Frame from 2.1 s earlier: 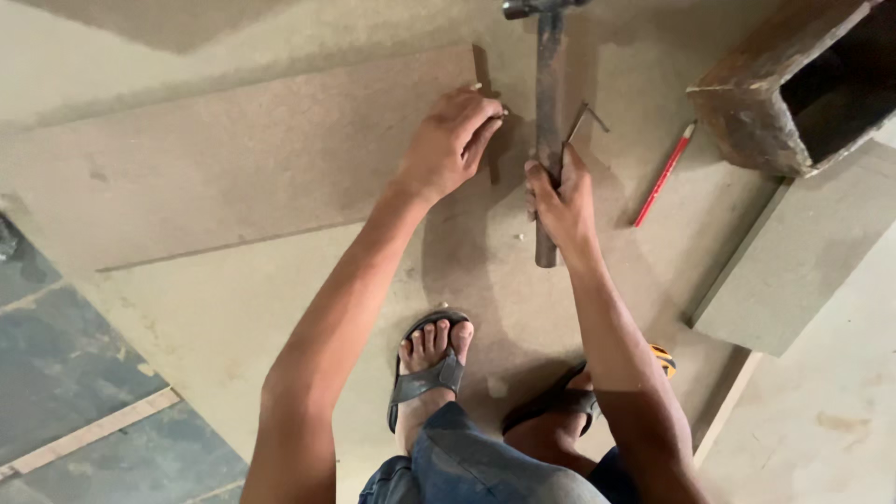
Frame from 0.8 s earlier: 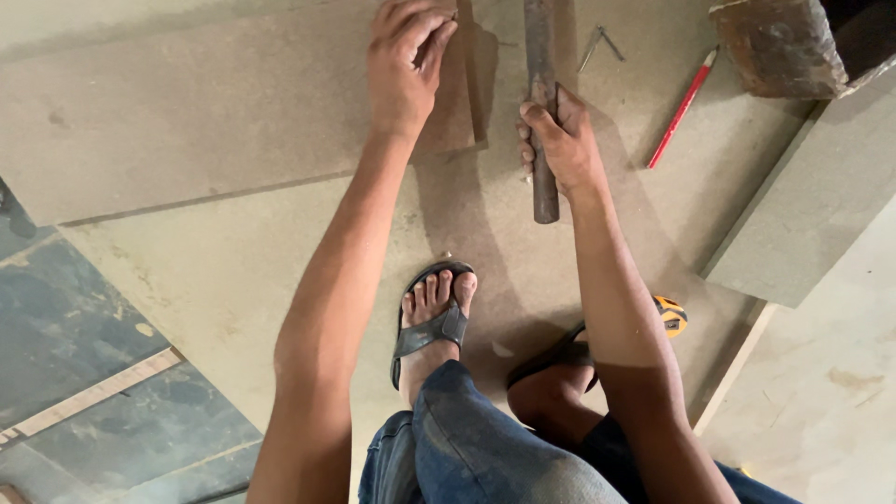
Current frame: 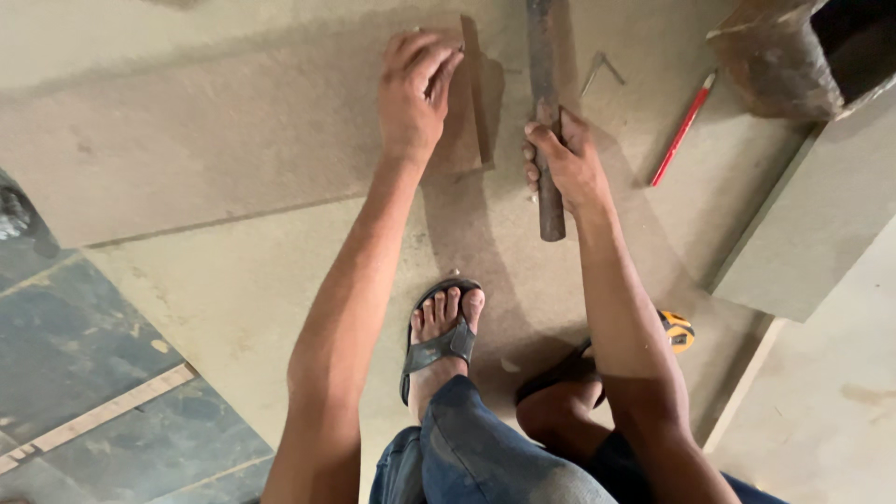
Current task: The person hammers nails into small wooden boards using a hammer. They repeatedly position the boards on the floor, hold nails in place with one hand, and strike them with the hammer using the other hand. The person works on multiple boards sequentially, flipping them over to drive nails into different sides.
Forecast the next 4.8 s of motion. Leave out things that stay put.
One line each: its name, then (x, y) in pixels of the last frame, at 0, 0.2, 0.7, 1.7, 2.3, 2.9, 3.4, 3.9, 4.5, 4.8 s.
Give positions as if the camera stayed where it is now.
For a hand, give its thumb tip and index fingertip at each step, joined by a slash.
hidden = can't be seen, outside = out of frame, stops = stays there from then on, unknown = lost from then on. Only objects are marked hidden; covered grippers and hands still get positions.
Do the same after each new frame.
ball-peen hammer: (545, 95) (533, 78) (531, 71) (531, 79) (546, 101) (560, 108) (529, 106) (512, 113) (519, 94) (551, 125)
right hand: (530, 127)/(533, 128) (522, 91)/(522, 89) (520, 88)/(520, 90) (521, 91)/(523, 97) (563, 179)/(588, 137) (565, 194)/(593, 159) (550, 188)/(575, 154) (536, 186)/(561, 161) (548, 169)/(571, 145) (554, 185)/(587, 150)

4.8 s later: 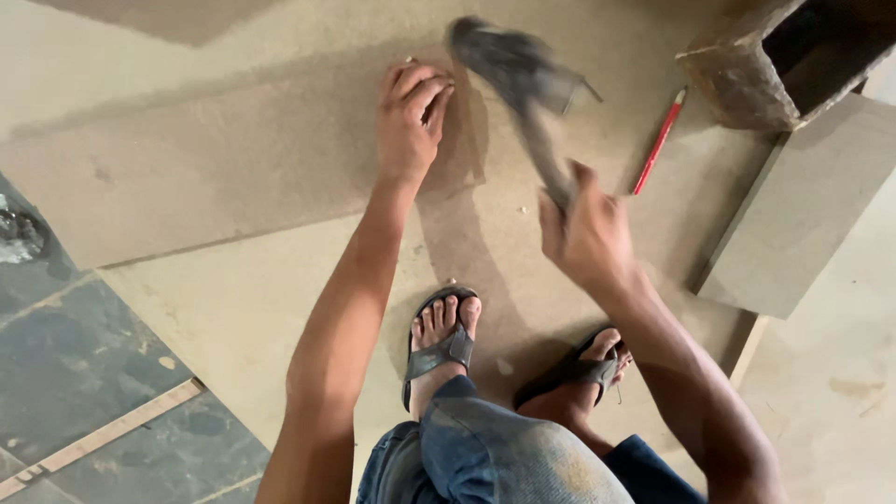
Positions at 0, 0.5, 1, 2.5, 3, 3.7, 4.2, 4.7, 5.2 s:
ball-peen hammer: (540, 143) (606, 191) (504, 137) (624, 157) (566, 161) (540, 180) stops
steel nail: (569, 100) (569, 100) (569, 100) (603, 85) (465, 161) (455, 152) stops
left hand: (447, 89)/(447, 82) (425, 99)/(432, 80) (407, 144)/(410, 116) (584, 87)/(579, 77) (459, 152)/(457, 146) (457, 141)/(452, 136) stops
right hand: (545, 197)/(574, 164) (565, 226)/(588, 210) (529, 193)/(546, 174) (601, 176)/(603, 177) (551, 186)/(555, 185) (528, 211)/(531, 211) stops

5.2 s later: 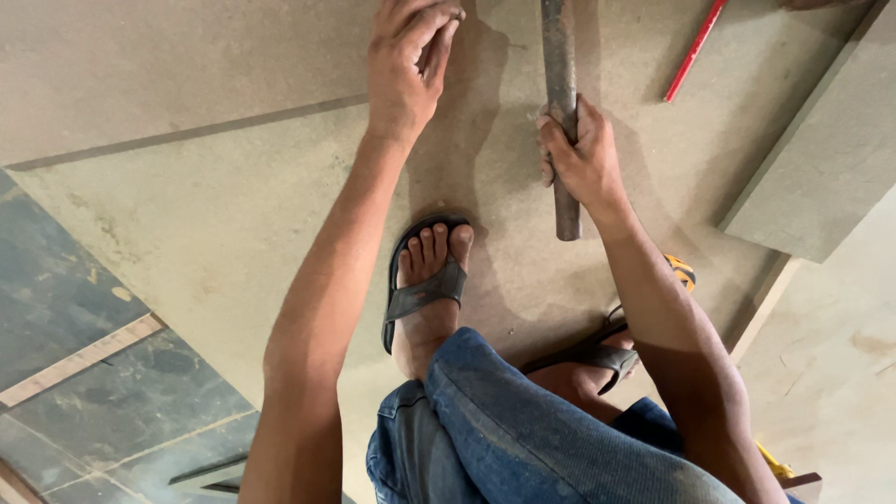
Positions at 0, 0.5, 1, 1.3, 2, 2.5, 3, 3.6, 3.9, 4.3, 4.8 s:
ball-peen hammer: (561, 87) (563, 86) (562, 87) (554, 73) (540, 60) (539, 66) (540, 65) (539, 67) (540, 68) (545, 67) (573, 80)
right hand: (542, 122)/(546, 123) (544, 123)/(547, 123) (544, 123)/(547, 125) (538, 103)/(540, 108) (525, 86)/(529, 99) (523, 88)/(528, 101) (525, 90)/(529, 103) (523, 89)/(529, 105) (523, 89)/(527, 104) (531, 97)/(539, 95) (583, 156)/(621, 69)

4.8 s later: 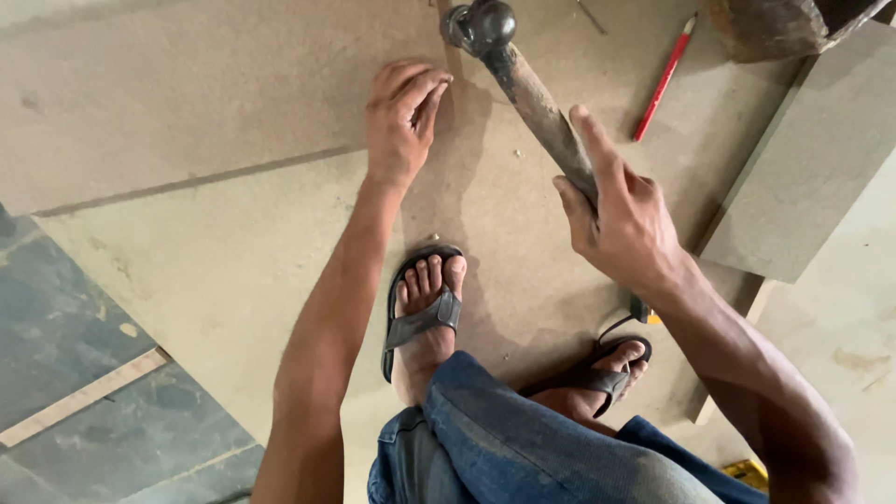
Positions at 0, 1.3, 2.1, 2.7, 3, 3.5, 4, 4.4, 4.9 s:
ball-peen hammer: (546, 123) (554, 147) (508, 114) (574, 160) (498, 125) (512, 123) (507, 128) (570, 120) (617, 70)
left hand: (443, 84)/(443, 78) (444, 89)/(439, 83) (437, 83)/(433, 76) (442, 84)/(437, 80) (439, 86)/(435, 78) (440, 84)/(437, 79) (440, 83)/(435, 79) (439, 86)/(434, 81) (416, 135)/outside
right hand: (560, 188)/(586, 114) (558, 210)/(583, 164) (532, 186)/(538, 124) (569, 211)/(586, 172) (528, 193)/(527, 136) (530, 180)/(549, 148) (524, 181)/(542, 152) (556, 145)/(575, 139) (597, 105)/(650, 56)

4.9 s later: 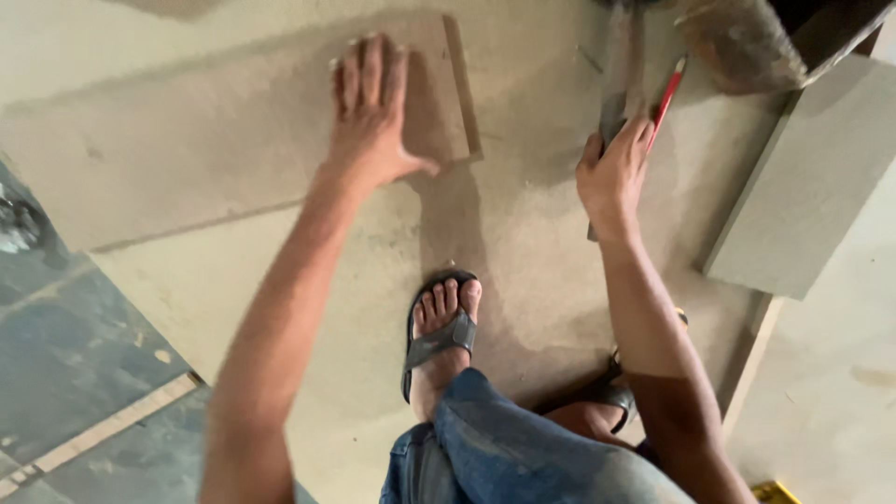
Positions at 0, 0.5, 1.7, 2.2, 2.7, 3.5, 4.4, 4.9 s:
ball-peen hammer: (613, 109) (604, 111) (604, 111) (604, 111) (604, 111) (604, 111) (604, 111) (641, 126)
long brown wooden board: (245, 133) (268, 119) hidden hidden hidden (164, 268) (217, 187) (284, 188)
left hand: (430, 172)/(396, 50) (414, 177)/(410, 33) (269, 362)/outside (219, 351)/outside (351, 376)/outside (121, 315)/(123, 311) (373, 238)/(318, 219) (561, 125)/(570, 102)
right hand: (596, 140)/(641, 96) (565, 138)/(607, 92) unknown

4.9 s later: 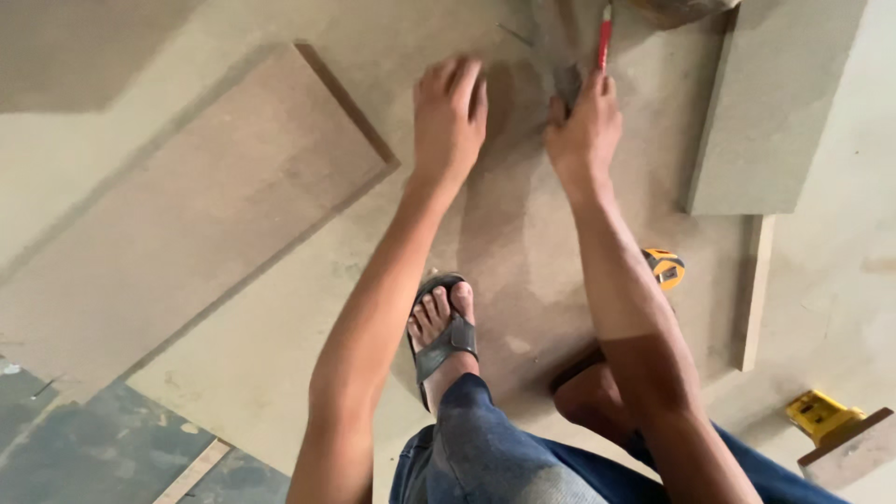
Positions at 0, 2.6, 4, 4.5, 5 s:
ball-peen hammer: (563, 63) (454, 114) (440, 117) (451, 119) (453, 116)
right hand: (553, 105)/(579, 68) (438, 119)/(453, 113) (416, 89)/(413, 42) (441, 135)/(454, 81) (446, 129)/(449, 80)

